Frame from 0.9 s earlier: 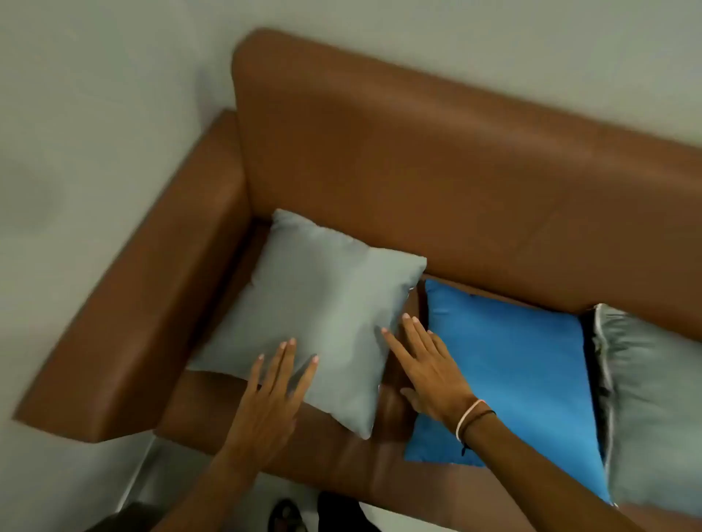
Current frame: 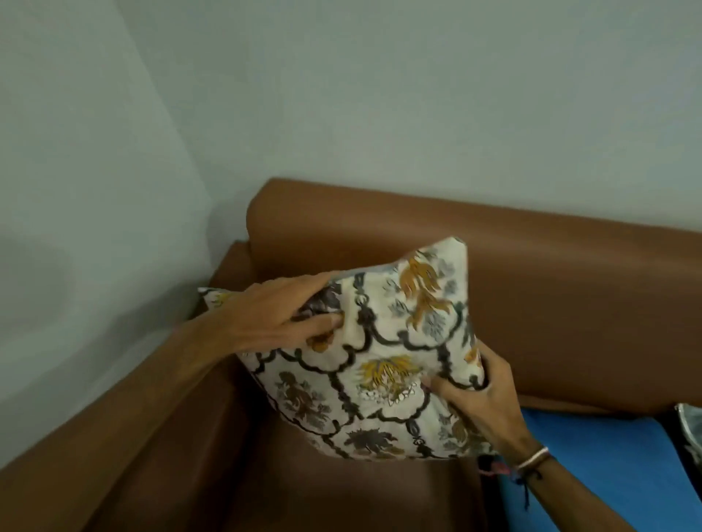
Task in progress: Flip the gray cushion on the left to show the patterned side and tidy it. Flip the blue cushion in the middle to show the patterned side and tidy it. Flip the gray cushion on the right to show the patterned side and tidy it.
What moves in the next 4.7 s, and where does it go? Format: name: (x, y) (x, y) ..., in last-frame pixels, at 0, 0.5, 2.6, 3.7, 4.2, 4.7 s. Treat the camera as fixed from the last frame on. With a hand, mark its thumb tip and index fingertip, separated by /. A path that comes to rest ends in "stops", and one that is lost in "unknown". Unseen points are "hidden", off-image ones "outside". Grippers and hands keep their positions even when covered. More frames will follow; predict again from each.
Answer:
cream floral cushion with gray back: (367, 365) (355, 334) (299, 340) stops
blue cushion with fan pattern: (605, 472) (605, 472) (678, 491) outside stops
cream floral cushion with gray back: (692, 428) (692, 428) (692, 428) outside outside outside
left hand: (347, 330)/(353, 272) (340, 330)/(320, 265) (576, 505)/(551, 423) outside outside outside
right hand: (424, 381)/(439, 345) (400, 318)/(414, 300) outside outside outside outside

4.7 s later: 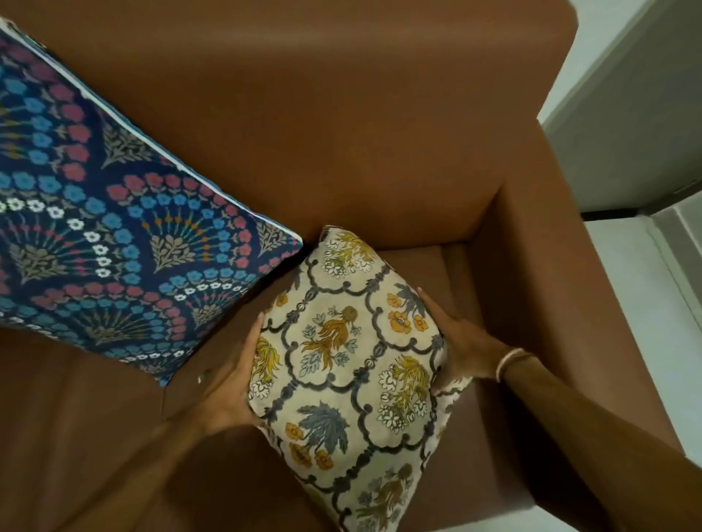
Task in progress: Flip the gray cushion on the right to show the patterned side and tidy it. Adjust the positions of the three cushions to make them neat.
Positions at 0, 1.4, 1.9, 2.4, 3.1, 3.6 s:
blue cushion with fan pattern: (97, 225) (45, 228) (89, 180) (21, 180) outside outside
cream floral cushion with gray back: (346, 367) (447, 191) (459, 197) (410, 208) stops
left hand: (297, 431)/(263, 315) (220, 283)/(223, 214) (252, 248)/(275, 190) (21, 298)/outside (17, 289)/outside outside
right hand: (432, 398)/(417, 287) (317, 262)/(309, 176) (329, 262)/(329, 179) (268, 266)/(268, 159) (199, 259)/(208, 157) outside

